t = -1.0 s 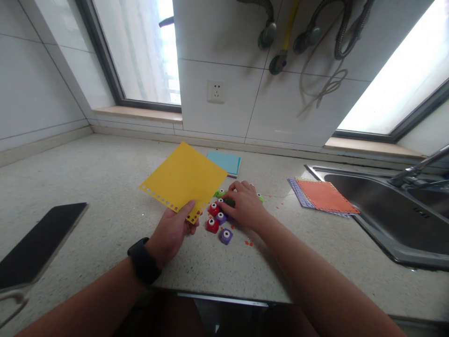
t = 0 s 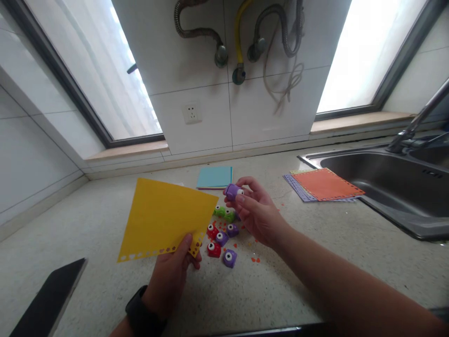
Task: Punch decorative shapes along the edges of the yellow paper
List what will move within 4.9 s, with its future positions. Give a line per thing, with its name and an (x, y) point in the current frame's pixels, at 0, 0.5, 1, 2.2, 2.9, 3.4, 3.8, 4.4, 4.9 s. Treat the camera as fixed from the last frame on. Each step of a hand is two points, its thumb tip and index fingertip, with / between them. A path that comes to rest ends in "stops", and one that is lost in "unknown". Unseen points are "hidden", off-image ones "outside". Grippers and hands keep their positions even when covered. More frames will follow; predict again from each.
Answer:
yellow paper sheet: (167, 220) (166, 222) (165, 223) (176, 212) stops
purple craft punch: (233, 193) (232, 202) (231, 206) (212, 222) (207, 230) (207, 231) stops
left hand: (197, 232)/(195, 244) (193, 233)/(194, 245) (192, 234)/(192, 244) (195, 235)/(195, 240) (197, 237)/(199, 236) stops
right hand: (236, 196)/(241, 188) (225, 216)/(231, 194) (224, 221)/(231, 198) (208, 224)/(208, 219) (205, 228)/(206, 231) (205, 226)/(209, 235) (204, 229)/(209, 237) stops

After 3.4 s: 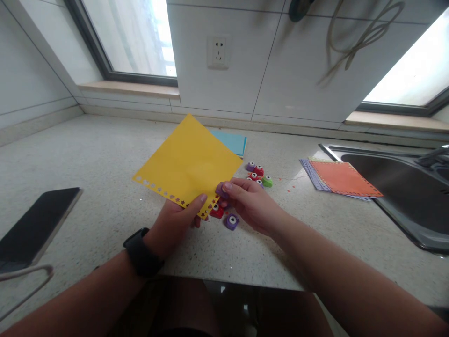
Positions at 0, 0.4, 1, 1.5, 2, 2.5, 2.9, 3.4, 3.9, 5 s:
yellow paper sheet: (189, 165) (190, 165) (188, 165) (188, 166) (186, 166) (186, 166) (186, 167) (184, 166) (181, 167) (181, 168)
purple craft punch: (222, 190) (221, 192) (220, 192) (220, 192) (220, 191) (220, 193) (219, 193) (220, 192) (220, 189) (237, 192)
right hand: (221, 184)/(221, 195) (219, 188)/(219, 197) (217, 189)/(216, 197) (217, 190)/(215, 197) (217, 190)/(216, 197) (215, 192)/(217, 199) (215, 192)/(216, 200) (214, 192)/(214, 201) (216, 186)/(216, 194) (229, 197)/(231, 196)

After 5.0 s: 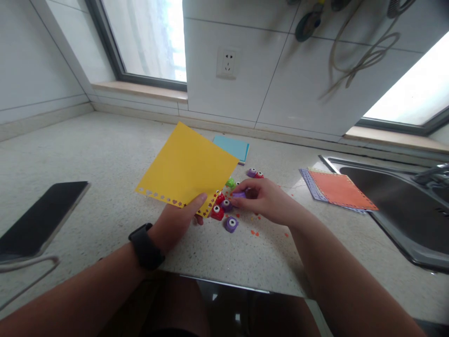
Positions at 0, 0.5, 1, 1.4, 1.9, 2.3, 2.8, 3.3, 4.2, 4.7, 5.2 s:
yellow paper sheet: (187, 169) (186, 170) (185, 170) (186, 171) (187, 171) (188, 172) (185, 178) (181, 181) (175, 186) (175, 187) (177, 183)
purple craft punch: (238, 197) (238, 212) (244, 214) stops
red craft punch: (254, 183) (254, 183) (254, 183) (254, 183) (254, 183) (262, 175) (265, 164) (275, 168) (268, 174) (264, 175) (255, 179)
right hand: (230, 200)/(232, 200) (236, 214)/(240, 220) (268, 170)/(266, 174) (260, 174)/(261, 174) (258, 187)/(252, 181) (255, 177)/(261, 176) (267, 165)/(268, 163) (261, 180)/(268, 167) (252, 190)/(261, 174) (251, 189)/(255, 171) (246, 183)/(245, 179)

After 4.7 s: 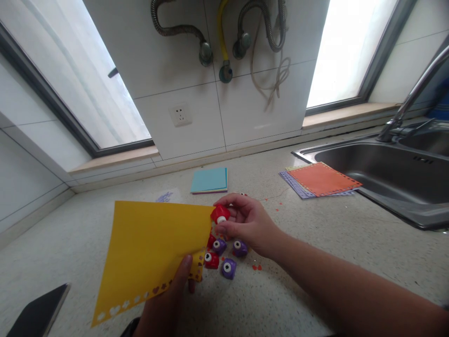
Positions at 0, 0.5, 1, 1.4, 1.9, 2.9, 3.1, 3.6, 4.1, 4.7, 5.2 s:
yellow paper sheet: (153, 255) (156, 247) (163, 235) (165, 233) (164, 235) (164, 235) (164, 234) (166, 234) (170, 233) (165, 235) (169, 231)
red craft punch: (220, 215) (214, 222) (206, 234) (205, 240) (206, 242) (205, 242) (205, 243) (205, 247) (207, 248) (222, 208) (231, 210)
left hand: (187, 256)/(191, 272) (189, 258)/(188, 281) (192, 253)/(194, 253) (193, 253)/(194, 242) (195, 254)/(195, 241) (194, 254)/(194, 240) (195, 254)/(194, 238) (196, 257)/(196, 240) (197, 258)/(197, 237) (194, 253)/(195, 254) (184, 249)/(186, 234)
right hand: (214, 234)/(219, 209) (208, 229)/(213, 220) (202, 233)/(208, 239) (200, 238)/(209, 244) (199, 242)/(210, 247) (199, 241)/(209, 246) (199, 241)/(208, 246) (197, 248)/(211, 245) (198, 252)/(210, 248) (221, 203)/(225, 209) (227, 213)/(231, 215)

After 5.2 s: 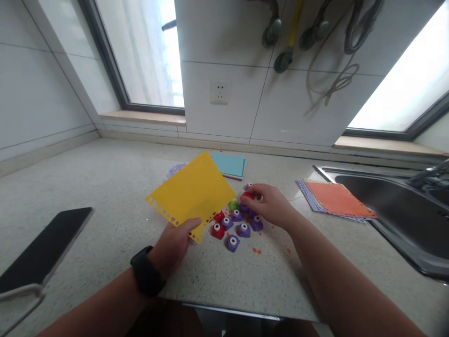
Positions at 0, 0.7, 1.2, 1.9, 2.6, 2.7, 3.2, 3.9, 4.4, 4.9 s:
yellow paper sheet: (192, 195) (213, 198) (220, 200) (225, 193) (227, 192) (227, 192) (227, 191) (230, 188) (216, 209) (196, 182)
left hand: (202, 214)/(205, 203) (209, 215)/(210, 206) (203, 209)/(212, 205) (203, 209)/(211, 204) (204, 210)/(211, 205) (204, 211)/(211, 206) (207, 214)/(214, 209) (209, 216)/(215, 212) (211, 222)/(215, 214) (192, 198)/(191, 192)
right hand: (244, 198)/(246, 201) (245, 196)/(244, 200) (249, 187)/(238, 200) (245, 187)/(242, 188) (247, 185)/(245, 186) (247, 185)/(245, 186) (248, 184)/(246, 186) (250, 182)/(248, 184) (238, 194)/(234, 194) (256, 184)/(253, 187)

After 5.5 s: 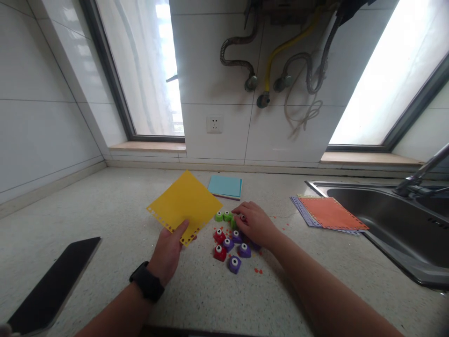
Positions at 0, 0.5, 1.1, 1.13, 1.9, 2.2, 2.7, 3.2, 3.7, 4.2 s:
yellow paper sheet: (184, 206) (189, 207) (185, 207) (185, 207) (181, 214) (182, 214) (184, 213) (186, 213) (193, 213) (193, 214)
green craft punch: (227, 216) (230, 215) (248, 194) (248, 195) (239, 218) (238, 219) (238, 219) (230, 225) (226, 226) (222, 228)
left hand: (190, 220)/(187, 212) (192, 221)/(191, 214) (194, 223)/(189, 211) (194, 223)/(189, 212) (193, 228)/(188, 215) (195, 228)/(190, 215) (197, 229)/(192, 218) (199, 231)/(194, 218) (204, 234)/(197, 224) (206, 237)/(200, 227)
right hand: (236, 218)/(233, 217) (227, 217)/(228, 214) (251, 198)/(257, 195) (251, 199)/(257, 196) (232, 231)/(238, 214) (231, 229)/(235, 215) (232, 229)/(233, 215) (225, 232)/(226, 227) (223, 228)/(222, 227) (220, 227)/(223, 234)

